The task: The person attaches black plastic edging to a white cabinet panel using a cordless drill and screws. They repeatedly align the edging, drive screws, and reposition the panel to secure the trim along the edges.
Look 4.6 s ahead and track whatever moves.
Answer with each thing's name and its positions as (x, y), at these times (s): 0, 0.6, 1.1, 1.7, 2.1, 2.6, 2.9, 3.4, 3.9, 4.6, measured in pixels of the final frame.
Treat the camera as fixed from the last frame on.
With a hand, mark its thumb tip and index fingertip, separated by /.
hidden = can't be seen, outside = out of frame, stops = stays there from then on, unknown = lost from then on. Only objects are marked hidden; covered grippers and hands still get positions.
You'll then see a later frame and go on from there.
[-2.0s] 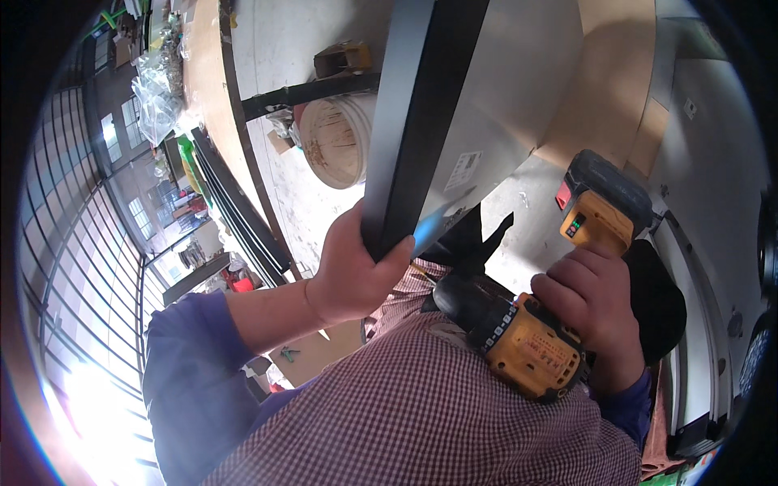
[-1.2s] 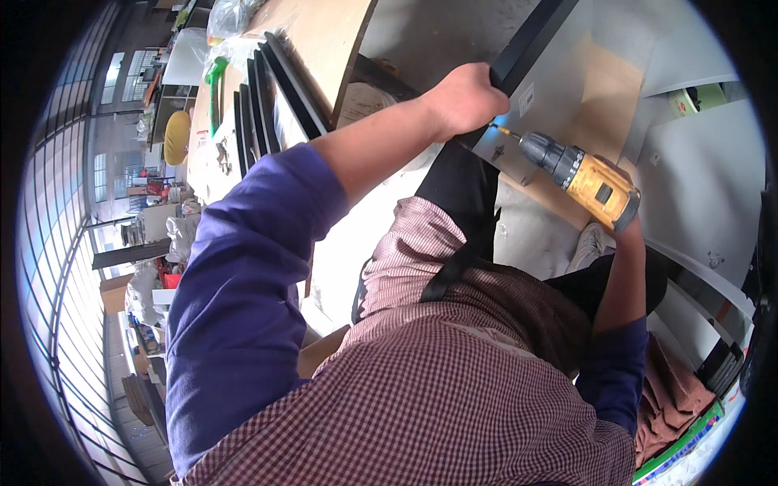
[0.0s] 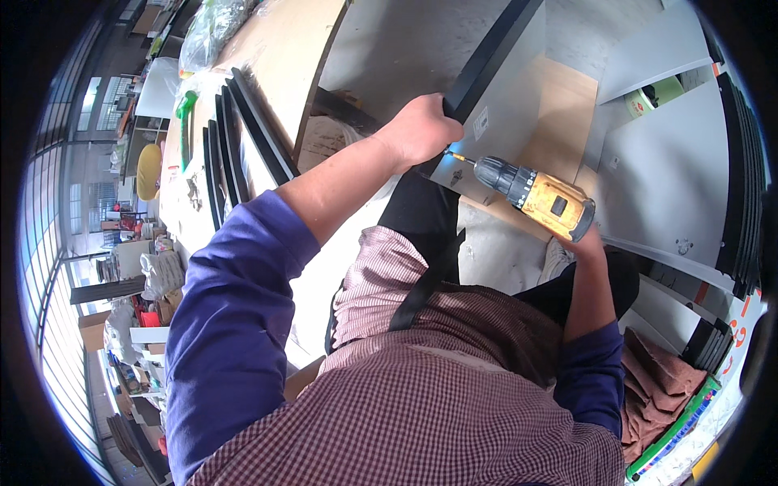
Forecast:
yellow and black cordless drill: (547, 203) (539, 214) (543, 208) (543, 218) (566, 201) (564, 182) (552, 208) (571, 185) stops
white panel with black edging: (504, 103) (500, 99) (499, 102) (506, 104) (508, 102) (484, 94) (477, 100) (500, 101) (515, 120) (556, 63)
small metal screw: (446, 152) (440, 156) (441, 158) (441, 158) (544, 131) hidden hidden hidden hidden hidden
left hand: (457, 133)/(453, 125) (455, 134)/(446, 122) (452, 133)/(442, 124) (450, 132)/(440, 122) (444, 141)/(441, 130) (425, 172)/(412, 161) (428, 182)/(398, 178) (438, 179)/(426, 161) (428, 206)/(405, 187) (554, 30)/(518, 26)
right hand: (535, 222)/(541, 185) (521, 226)/(527, 193) (525, 229)/(526, 201) (525, 237)/(528, 210) (554, 215)/(560, 206) (554, 182)/(560, 181) (553, 206)/(560, 198) (522, 162)/(523, 162) (532, 42)/(529, 33) (525, 52)/(529, 41)

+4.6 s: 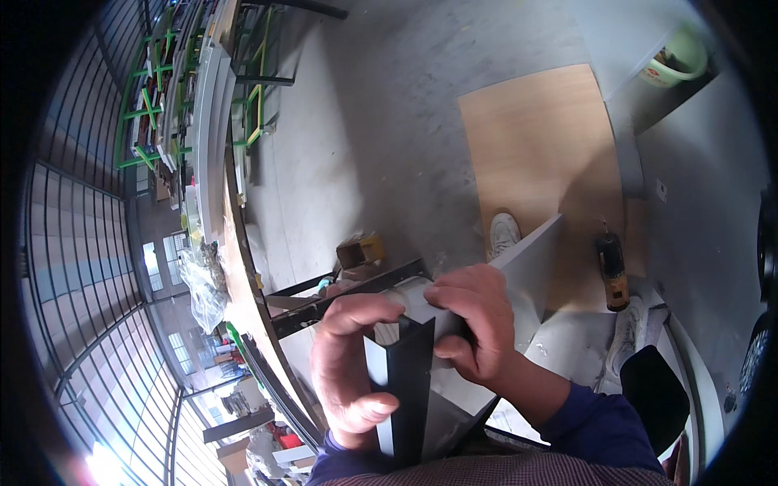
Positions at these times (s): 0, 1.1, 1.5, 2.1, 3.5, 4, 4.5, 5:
white panel with black edging: (468, 364) (437, 351) (446, 357) (442, 373) (461, 372) (453, 363) (451, 363) (458, 366)
left hand: (402, 408)/(387, 322) (399, 407)/(394, 358) (411, 412)/(395, 365) (420, 413)/(374, 337) (433, 421)/(403, 376) (389, 445)/(406, 392) (387, 418)/(392, 398) (400, 416)/(395, 398)
right hand: (424, 350)/(430, 295) (420, 352)/(425, 297) (428, 351)/(432, 303) (425, 372)/(412, 325) (445, 374)/(429, 345) (438, 361)/(438, 316) (437, 362)/(441, 318) (439, 359)/(445, 319)

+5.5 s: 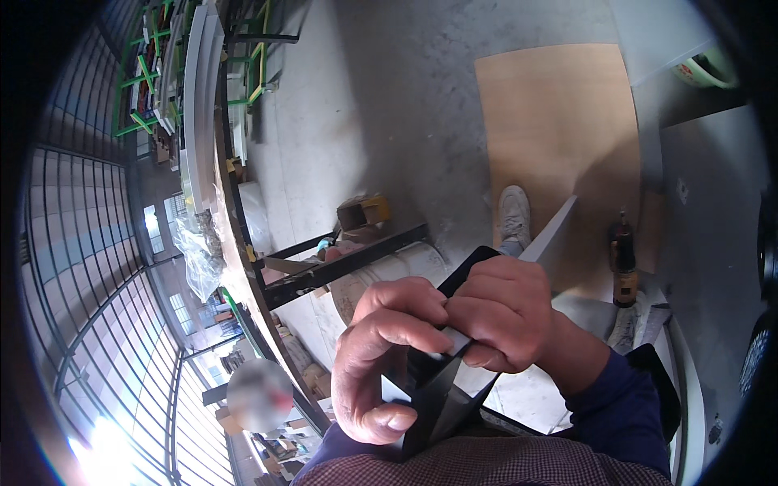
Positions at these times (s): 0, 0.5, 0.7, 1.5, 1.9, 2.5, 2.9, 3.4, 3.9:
yellow and black cordless drill: (624, 271) (624, 271) (624, 271) (635, 259) (621, 449) (618, 441) (618, 434) (617, 446) (630, 437)
white panel with black edging: (464, 379) (496, 348) (512, 358) (499, 360) (490, 390) (490, 373) (493, 369) (491, 370) (480, 372)
small metal screw: hidden hidden hidden hidden (462, 369) (455, 351) (454, 354) (456, 363) (471, 364)
left hand: (412, 438)/(440, 343) (376, 415)/(422, 338) (356, 399)/(409, 331) (361, 399)/(418, 331) (373, 406)/(430, 335) (366, 404)/(428, 337) (365, 405)/(428, 338) (372, 406)/(430, 341) (393, 414)/(443, 347)
right hand: (444, 358)/(451, 315) (491, 331)/(509, 301) (551, 316)/(559, 312) (620, 277)/(635, 258) (615, 440)/(613, 393) (610, 443)/(607, 380) (611, 432)/(607, 378) (584, 480)/(603, 386) (603, 449)/(614, 394)

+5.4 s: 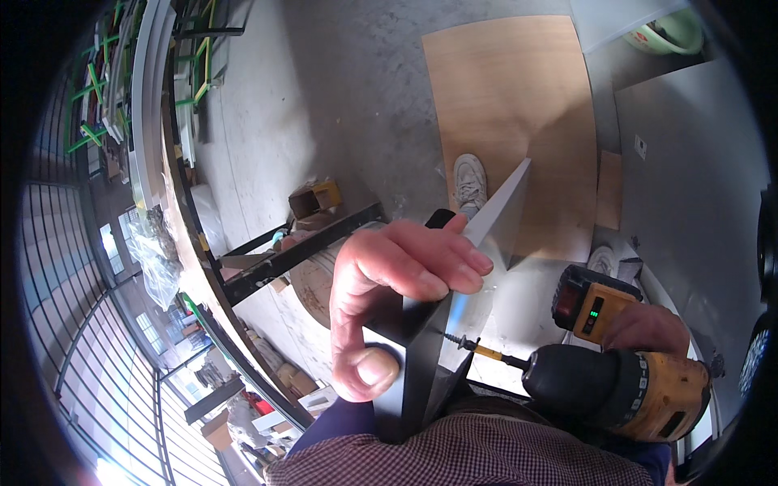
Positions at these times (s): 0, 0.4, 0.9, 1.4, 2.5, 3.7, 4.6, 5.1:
yellow and black cordless drill: (638, 386) (642, 388) (639, 391) (630, 395) (620, 390) (676, 426) outside outside
white panel with black edging: (462, 310) (466, 307) (468, 302) (473, 303) (488, 297) (472, 308) (484, 375) (458, 381)
left hand: (383, 387)/(429, 296) (383, 394)/(438, 298) (379, 399)/(434, 297) (377, 397)/(425, 296) (383, 388)/(425, 288) (449, 298)/(443, 214) (449, 462)/(444, 427) (444, 443)/(434, 449)
right hand: (615, 397)/(598, 368) (620, 400)/(601, 370) (619, 401)/(600, 373) (592, 393)/(608, 354) (594, 358)/(615, 325) (633, 432)/(666, 410) outside outside

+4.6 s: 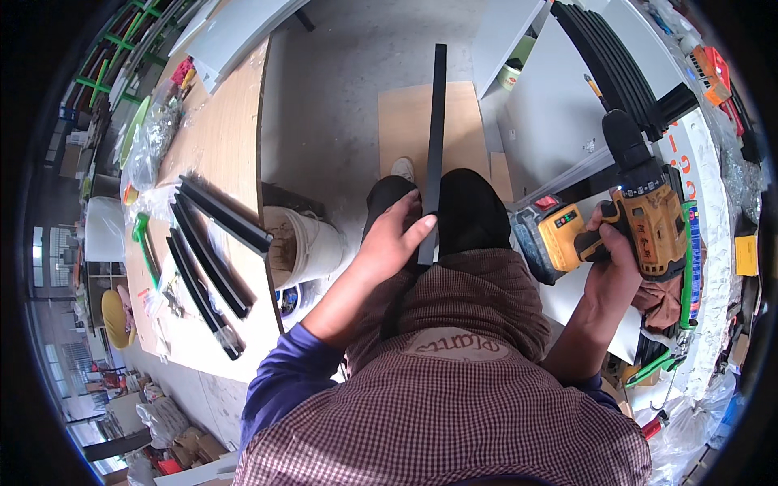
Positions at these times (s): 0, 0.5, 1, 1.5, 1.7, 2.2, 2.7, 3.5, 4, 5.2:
yellow and black cordless drill: (644, 219) (642, 238) (635, 222) (612, 183) (601, 181) (594, 198) (538, 280) (538, 275) (564, 232) (468, 246)
white panel with black edging: (434, 164) (419, 164) (413, 157) (408, 152) (408, 152) (408, 152) (408, 152) (408, 152) (417, 146) (395, 161)
small metal screw: hidden hidden hidden (198, 226) (211, 221) (248, 214) (354, 200) (398, 194) (450, 174) (389, 221)
left hand: (431, 219)/(417, 191) (416, 261)/(409, 248) (425, 256)/(414, 253) (281, 243)/(273, 236) (214, 227)/(210, 224) (198, 211)/(199, 214) (355, 196)/(367, 202) (387, 189)/(392, 205) (414, 185)/(395, 164) (373, 202)/(360, 198)
right hand: (606, 227)/(617, 192) (597, 244)/(611, 210) (592, 237)/(598, 215) (577, 207)/(581, 182) (568, 207)/(572, 179) (558, 227)/(562, 196) (533, 276)/(514, 254) (555, 289)/(530, 245) (556, 269)/(567, 224) (477, 259)/(464, 232)

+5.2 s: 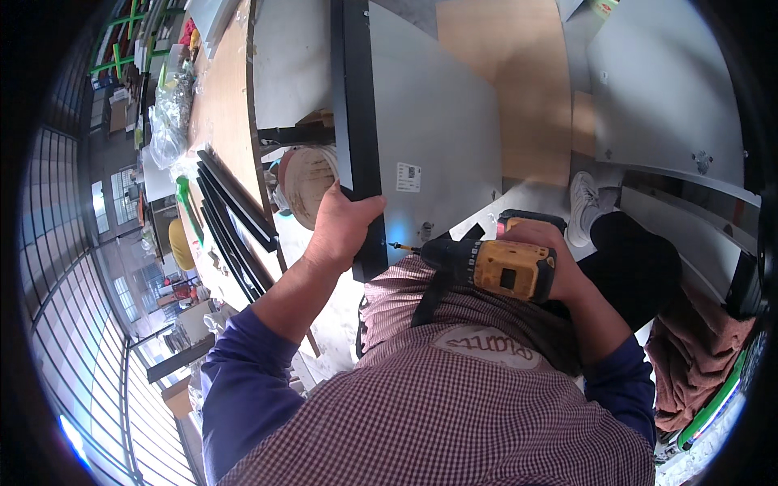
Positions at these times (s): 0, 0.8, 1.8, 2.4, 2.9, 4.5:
yellow and black cordless drill: (498, 267) (502, 268) (506, 270) (501, 292) (497, 287) (495, 255)
white panel with black edging: (419, 134) (422, 133) (425, 133) (432, 126) (435, 124) (441, 109)
left hand: (384, 198)/(375, 181) (386, 200)/(377, 181) (388, 204)/(380, 191) (395, 207)/(390, 192) (394, 207)/(389, 192) (399, 200)/(394, 184)
right hand: (504, 287)/(500, 245) (502, 288)/(498, 246) (507, 286)/(500, 248) (504, 281)/(497, 253) (498, 276)/(492, 246) (497, 268)/(487, 235)

